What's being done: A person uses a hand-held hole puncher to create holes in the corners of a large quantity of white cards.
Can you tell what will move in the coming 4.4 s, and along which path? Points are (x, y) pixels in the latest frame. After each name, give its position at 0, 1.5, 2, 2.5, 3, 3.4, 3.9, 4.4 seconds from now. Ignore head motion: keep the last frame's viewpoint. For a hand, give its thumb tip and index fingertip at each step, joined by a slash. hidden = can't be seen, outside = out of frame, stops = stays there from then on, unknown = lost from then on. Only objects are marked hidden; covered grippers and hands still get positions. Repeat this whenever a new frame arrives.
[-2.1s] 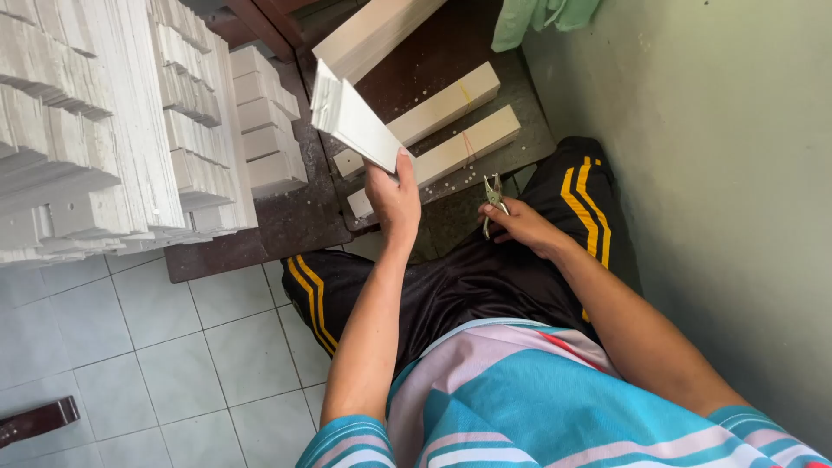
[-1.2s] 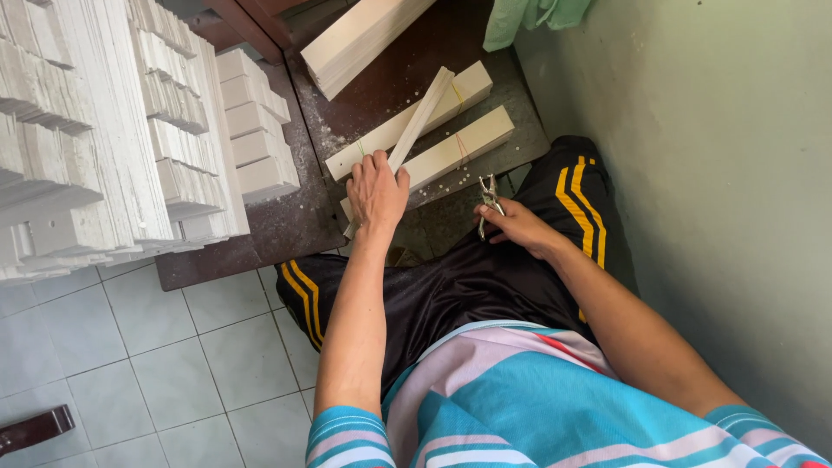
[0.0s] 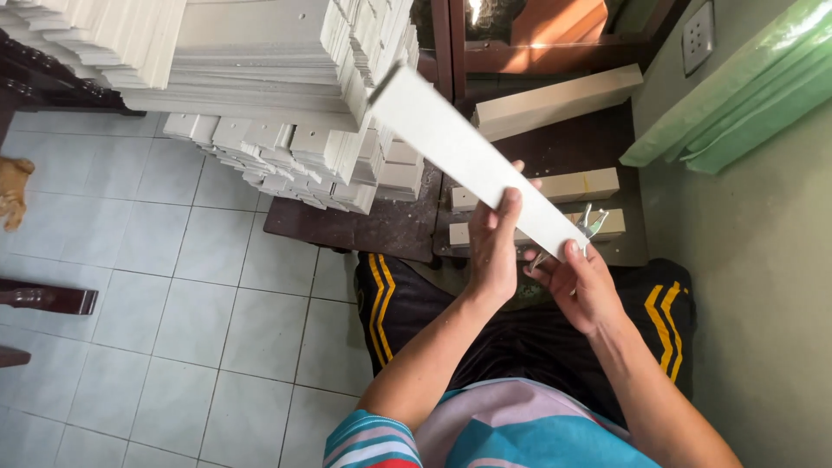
metal hole puncher: (582, 234) (624, 244) (644, 269) (659, 280) (662, 278) (668, 281) (662, 273) (661, 273)
bunch of white card strips: (476, 164) hidden (214, 33) hidden hidden hidden hidden hidden
bunch of white card strips: (559, 96) (559, 96) (559, 96) (559, 96) (559, 96) (590, 89) (590, 99) (601, 116)
right hand: (570, 240)/(553, 233) (603, 244)/(598, 246) (622, 270)/(619, 268) (639, 278)/(636, 274) (640, 275)/(639, 268) (640, 276)/(639, 270) (637, 272)/(636, 267) (634, 271)/(634, 266)

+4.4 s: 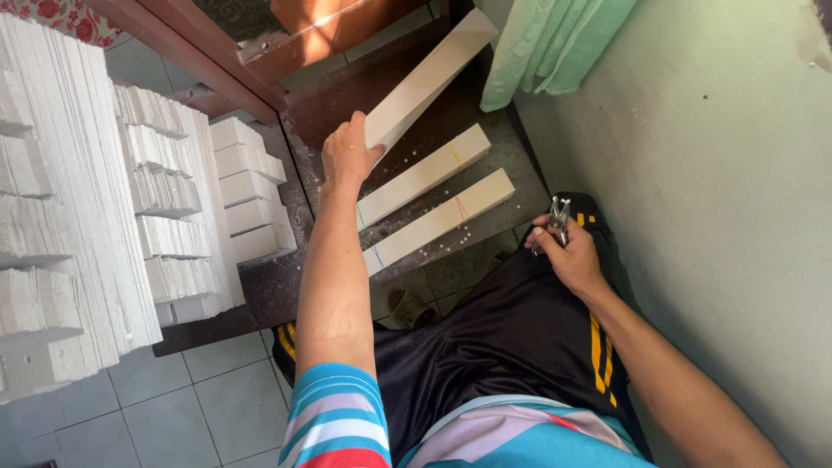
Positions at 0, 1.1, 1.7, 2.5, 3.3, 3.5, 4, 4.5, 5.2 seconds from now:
metal hole puncher: (558, 221) (556, 223) (555, 223) (490, 292) (485, 299) (483, 300) (489, 302) (486, 303) (467, 300)
bunch of white card strips: (419, 88) (411, 72) (343, 226) (367, 258) (373, 253) stops
left hand: (380, 150)/(364, 130) (380, 126)/(361, 114) (362, 279)/(351, 274) (410, 274)/(421, 275) (415, 289)/(422, 273) (413, 288)/(426, 270) (425, 283)/(425, 265) (424, 278)/(416, 263) (426, 275)/(417, 261)
right hand: (532, 230)/(531, 223) (535, 229)/(534, 223) (533, 232)/(532, 224) (481, 308)/(478, 299) (474, 316)/(477, 316) (476, 321)/(483, 321) (486, 316)/(492, 318) (491, 319)/(506, 324) (467, 318)/(475, 316)

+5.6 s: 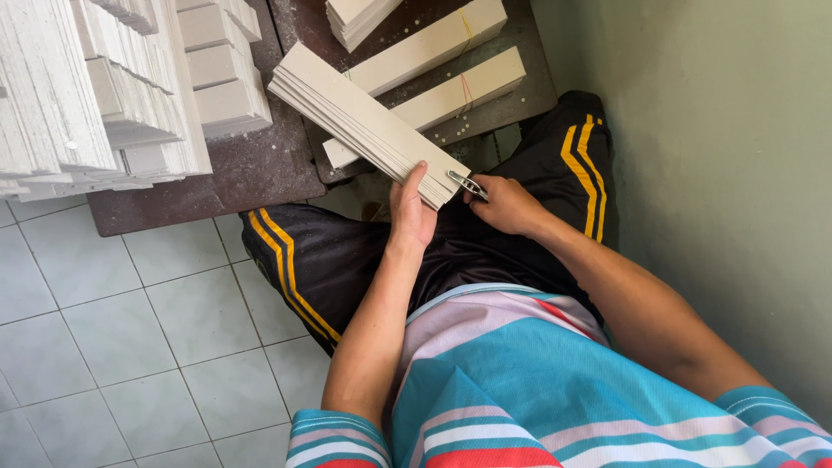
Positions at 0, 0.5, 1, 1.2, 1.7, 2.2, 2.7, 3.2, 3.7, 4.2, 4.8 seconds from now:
right hand: (470, 205)/(466, 201) (482, 195)/(487, 196) (487, 199)/(498, 208) (480, 202)/(484, 210) (463, 207)/(462, 203) (473, 198)/(480, 193) (482, 199)/(492, 204) (481, 202)/(485, 207) (463, 202)/(466, 208) (466, 204)/(461, 201) (479, 198)/(481, 200)

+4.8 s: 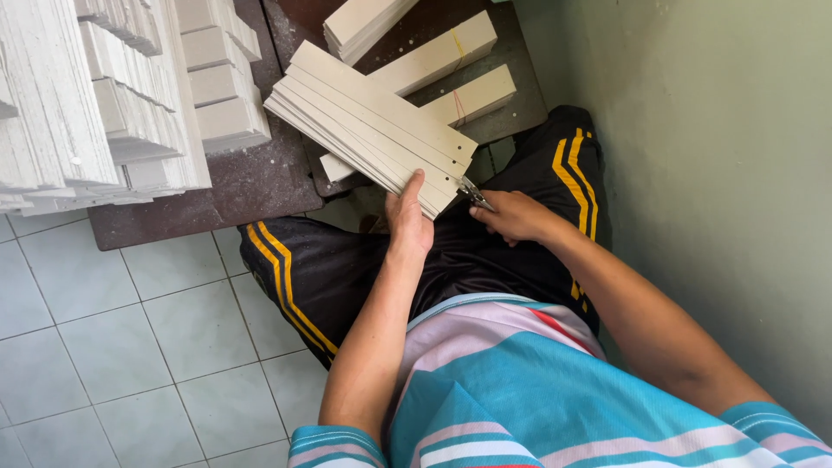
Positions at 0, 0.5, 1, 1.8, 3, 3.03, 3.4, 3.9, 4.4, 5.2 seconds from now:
right hand: (474, 210)/(477, 212) (471, 219)/(471, 224) (455, 221)/(456, 219) (474, 210)/(478, 213) (460, 217)/(464, 222) (460, 217)/(464, 222) (457, 221)/(456, 216) (471, 209)/(477, 213) (470, 214)/(474, 220) (461, 220)/(459, 216)

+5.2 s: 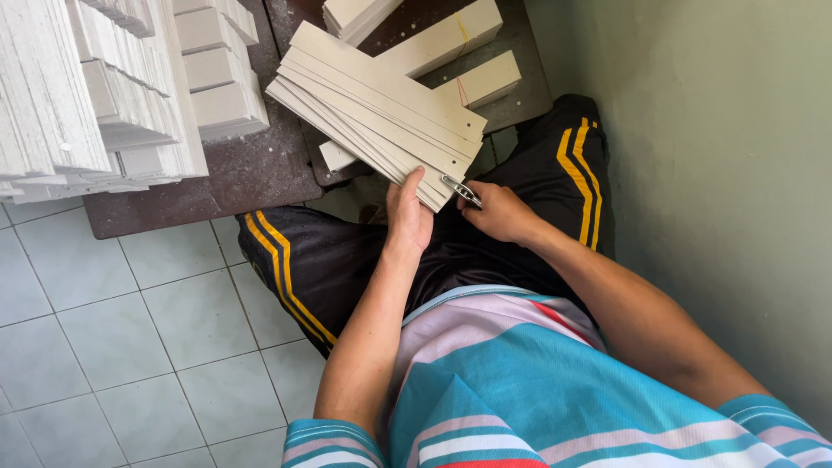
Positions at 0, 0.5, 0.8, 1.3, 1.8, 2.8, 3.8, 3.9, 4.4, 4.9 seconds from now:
metal hole puncher: (462, 191) (474, 186) (479, 188) (472, 198) (464, 195) (480, 187) (464, 192) (466, 191) (477, 185) (471, 195)
right hand: (463, 212)/(461, 208) (478, 203)/(481, 202) (481, 206)/(492, 209) (471, 214)/(474, 220) (458, 215)/(460, 212) (481, 205)/(496, 209) (461, 214)/(460, 208) (464, 211)/(466, 205) (476, 201)/(488, 205) (469, 211)/(472, 218)

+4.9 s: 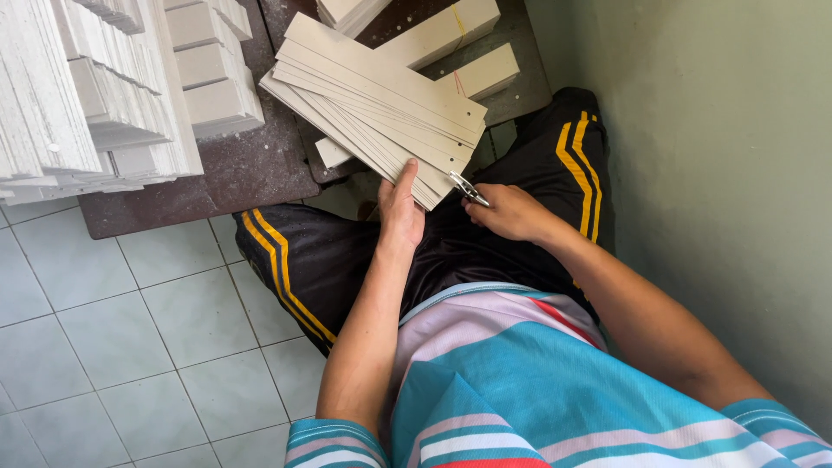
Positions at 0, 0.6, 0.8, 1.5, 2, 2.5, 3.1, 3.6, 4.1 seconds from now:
right hand: (467, 206)/(470, 213) (460, 208)/(459, 202) (467, 201)/(477, 197) (473, 203)/(482, 210) (456, 209)/(462, 218) (460, 207)/(469, 217) (462, 209)/(468, 216) (460, 208)/(459, 203) (469, 202)/(479, 207)

